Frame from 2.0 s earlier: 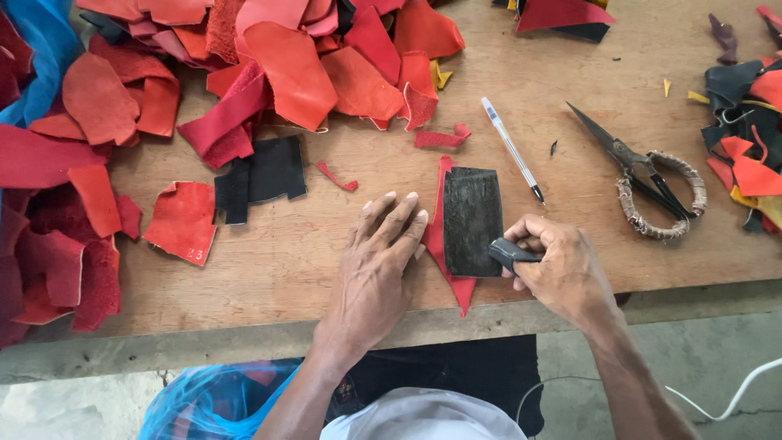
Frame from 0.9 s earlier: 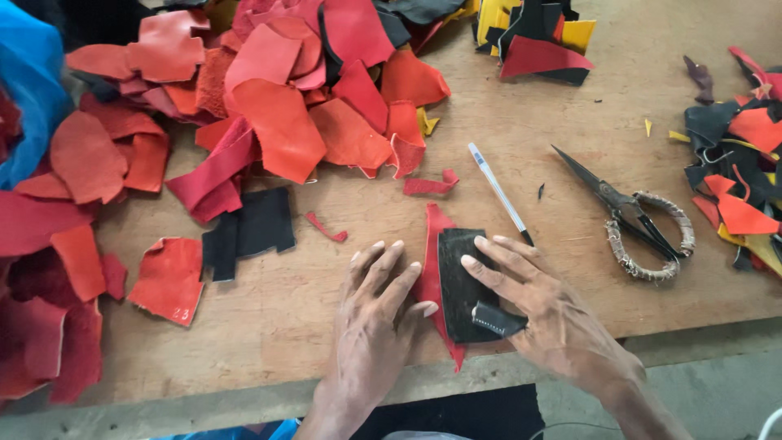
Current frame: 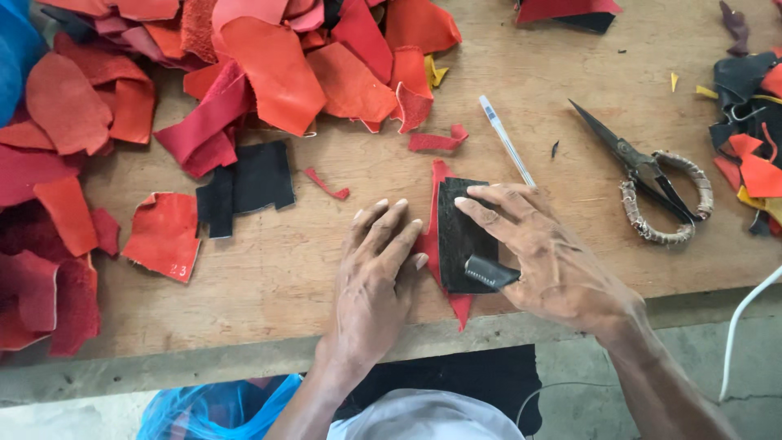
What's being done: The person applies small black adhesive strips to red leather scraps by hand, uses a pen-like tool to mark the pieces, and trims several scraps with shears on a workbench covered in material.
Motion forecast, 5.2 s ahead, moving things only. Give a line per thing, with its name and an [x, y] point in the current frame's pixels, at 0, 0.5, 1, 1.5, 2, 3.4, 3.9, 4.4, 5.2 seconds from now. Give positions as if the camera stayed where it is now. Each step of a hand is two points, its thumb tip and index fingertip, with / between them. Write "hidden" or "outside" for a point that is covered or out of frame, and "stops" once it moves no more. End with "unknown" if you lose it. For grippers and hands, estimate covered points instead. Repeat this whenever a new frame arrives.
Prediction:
pointed red leather scrap: [433, 244] [430, 247] [428, 248] [428, 249] [429, 248] [433, 253] [461, 304] [462, 302] [463, 308]
left hand: [417, 260]/[415, 222] [418, 260]/[410, 229] [416, 261]/[408, 230] [417, 262]/[408, 229] [418, 261]/[408, 230] [442, 269]/[438, 235] [446, 267]/[453, 237] [444, 258]/[465, 222] [441, 268]/[461, 225]
right hand: [508, 282]/[460, 202] [501, 284]/[451, 199] [503, 286]/[446, 200] [502, 286]/[443, 203] [500, 283]/[447, 206] [496, 285]/[447, 200] [505, 284]/[460, 195] [563, 213]/[571, 178] [496, 308]/[464, 176]

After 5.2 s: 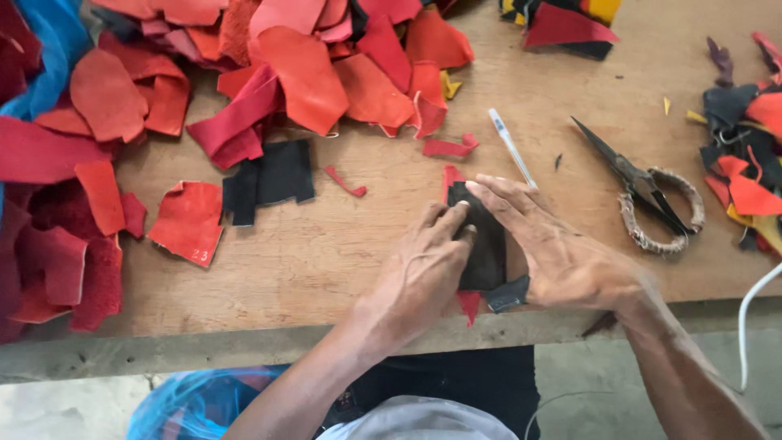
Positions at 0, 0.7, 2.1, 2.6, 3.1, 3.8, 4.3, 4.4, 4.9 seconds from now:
black rectangular template: [481, 238] [469, 237] [429, 240] [428, 240] [428, 239] [428, 238] [437, 241] [439, 244] [427, 231]
pointed red leather scrap: [468, 304] [459, 304] [392, 248] [392, 248] [391, 247] [392, 248] [374, 256] stops
white ballpoint pen: [513, 149] [513, 149] [513, 149] [513, 149] [513, 149] [513, 149] [513, 149] [513, 149] [548, 113]
left hand: [448, 266]/[468, 226] [447, 276]/[455, 263] [402, 275]/[384, 186] [401, 276]/[383, 187] [400, 274]/[384, 188] [393, 275]/[406, 211] [406, 274]/[414, 263] [412, 268]/[427, 246] [444, 277]/[439, 239]
right hand: [498, 306]/[472, 179] [487, 304]/[437, 187] [439, 289]/[415, 189] [429, 289]/[404, 192] [427, 289]/[406, 193] [428, 289]/[403, 193] [509, 244]/[467, 194] [531, 197]/[540, 157] [559, 171]/[548, 153]

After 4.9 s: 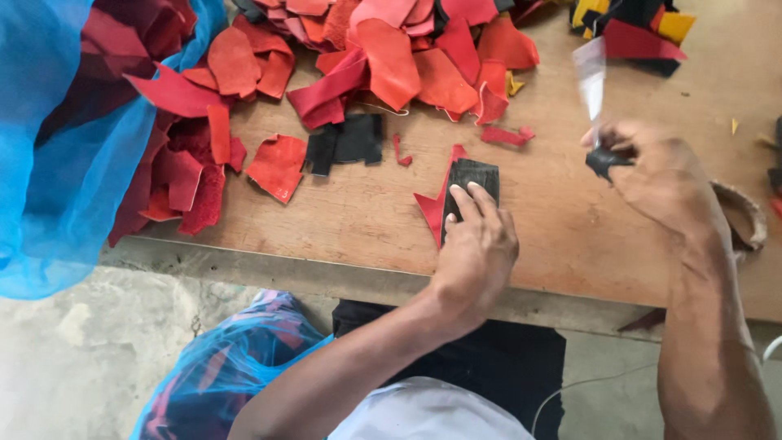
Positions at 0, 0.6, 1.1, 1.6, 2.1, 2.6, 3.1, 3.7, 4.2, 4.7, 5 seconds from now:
black rectangular template: [473, 196] [465, 187] [464, 181] [465, 185] [461, 203] [462, 188] [462, 189] [460, 180] [461, 178] [466, 180] [471, 178]
white ballpoint pen: [594, 104] [437, 175] [426, 177] [417, 159] [425, 129] [438, 102] [436, 105] [401, 163] [401, 165] [466, 103] [468, 103]
left hand: [482, 237]/[482, 205] [493, 268]/[488, 244] [500, 284]/[503, 239] [504, 271]/[494, 238] [492, 256]/[480, 210] [491, 248]/[481, 192] [492, 252]/[480, 190] [492, 270]/[490, 240] [501, 268]/[495, 243] [490, 240]/[483, 204] [489, 234]/[489, 211]
right hand: [598, 160]/[590, 144] [460, 226]/[438, 215] [459, 224]/[446, 212] [453, 211]/[437, 204] [459, 178]/[441, 169] [469, 146]/[452, 134] [465, 146]/[447, 134] [453, 208]/[429, 201] [459, 209]/[434, 207] [466, 148]/[462, 131] [460, 149]/[462, 135]

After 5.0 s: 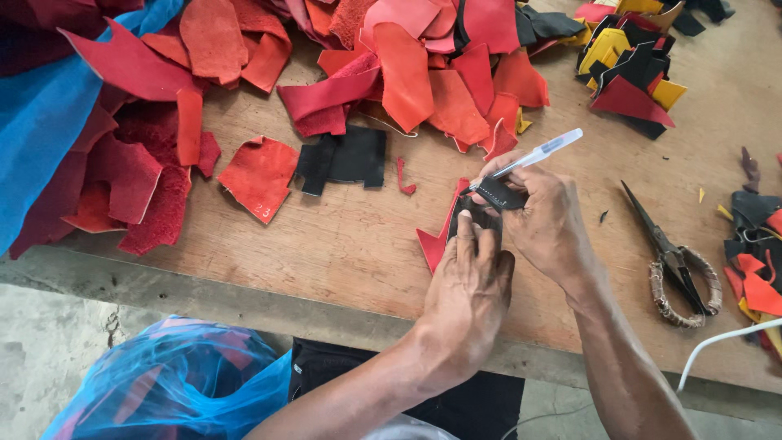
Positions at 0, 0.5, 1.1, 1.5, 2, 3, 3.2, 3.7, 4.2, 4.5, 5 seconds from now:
black rectangular template: [477, 220] [474, 220] [478, 225] [484, 244] [475, 260] [475, 256] [476, 257] [475, 260] [475, 261] [480, 262] [487, 263]
white ballpoint pen: [528, 159] [521, 161] [528, 165] [528, 174] [557, 275] [513, 278] [509, 279] [520, 285] [529, 296] [571, 219] [577, 231]
left hand: [490, 283]/[490, 257] [485, 286]/[488, 258] [480, 286]/[487, 251] [467, 291]/[486, 252] [445, 287]/[489, 256] [443, 290]/[485, 259] [445, 290]/[485, 259] [444, 293]/[486, 259] [445, 291]/[487, 258] [449, 293]/[492, 258] [455, 295]/[495, 264]
right hand: [479, 193]/[483, 177] [483, 199]/[484, 184] [488, 196]/[485, 187] [515, 204]/[506, 183] [521, 311]/[511, 280] [481, 315]/[470, 294] [480, 312]/[469, 293] [490, 316]/[476, 300] [512, 326]/[495, 301] [592, 282]/[595, 238] [531, 270]/[553, 221]

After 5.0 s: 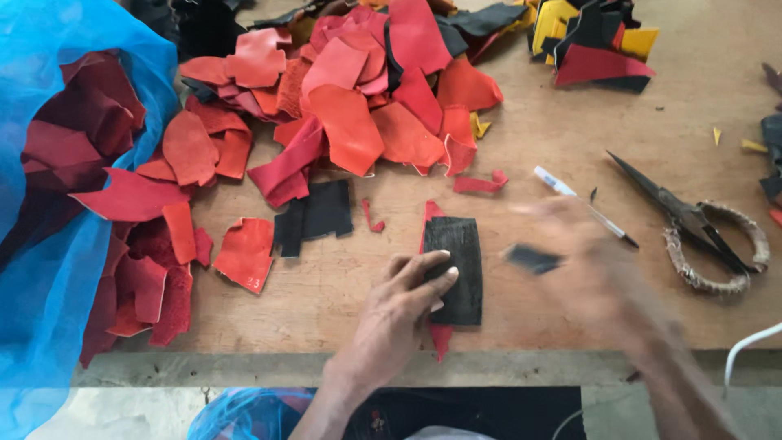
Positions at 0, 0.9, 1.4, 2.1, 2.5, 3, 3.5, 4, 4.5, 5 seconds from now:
black rectangular template: [455, 270] [523, 261] [523, 260] [541, 282] stops
pointed red leather scrap: [439, 335] [439, 335] [439, 335] [438, 273] [445, 275] [418, 252] [453, 264] [452, 257] [445, 264] [438, 265]
shears with wrapped handles: [689, 220] [689, 220] [689, 220] [669, 217] [684, 219] [749, 200] [554, 392] [532, 378] [526, 347] [526, 374]
left hand: [428, 310]/[457, 271] [349, 262]/[357, 247] [357, 260]/[363, 244] [439, 290]/[394, 241] [454, 316]/[424, 256] [434, 287]/[418, 246] [497, 318]/[464, 224] [498, 307]/[466, 241] [479, 315]/[454, 243] [483, 310]/[441, 233]
right hand: [511, 264]/[518, 208] [547, 253]/[545, 214] [548, 254]/[545, 215] [675, 246]/[692, 220] [712, 252]/[709, 223] [763, 246]/[755, 216] [553, 395]/[509, 363] [509, 363]/[506, 344] [505, 352]/[510, 348] [497, 382]/[500, 358]

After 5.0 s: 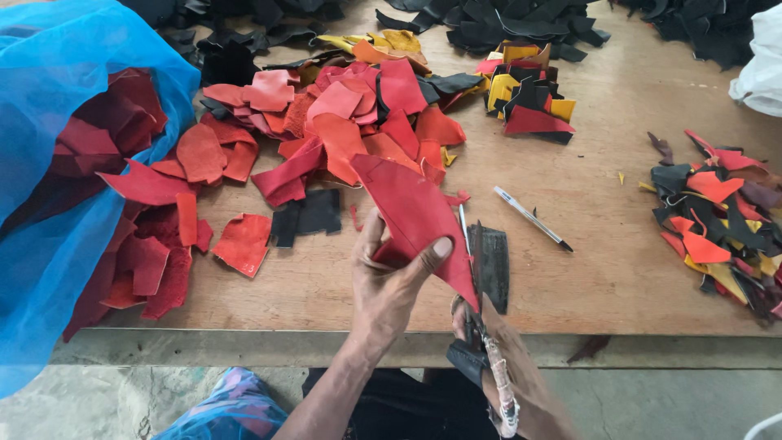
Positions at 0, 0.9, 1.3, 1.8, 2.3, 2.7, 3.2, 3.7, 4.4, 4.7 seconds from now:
pointed red leather scrap: [417, 224] [423, 226] [451, 264] [450, 298] [420, 284] [394, 284] [412, 309] [416, 287] [417, 290] [424, 301]
shears with wrapped handles: [480, 320] [483, 317] [564, 227] [594, 222] [572, 256] [507, 394] [491, 391] [492, 378] [482, 410] [475, 421]
left hand: [448, 246]/[420, 198] [451, 260]/[434, 220] [447, 287]/[450, 280] [418, 404]/[433, 278] [456, 308]/[458, 279] [441, 295]/[432, 285] [461, 328]/[450, 323] [445, 317]/[431, 289] [438, 342]/[430, 313] [445, 358]/[439, 317]
right hand: [459, 344]/[462, 324] [464, 334]/[480, 338] [525, 270]/[525, 248] [519, 246]/[546, 237] [510, 283]/[527, 269] [499, 380]/[488, 393] [484, 410]/[485, 388] [472, 391]/[480, 395] [482, 437]/[480, 417] [475, 436]/[472, 414]

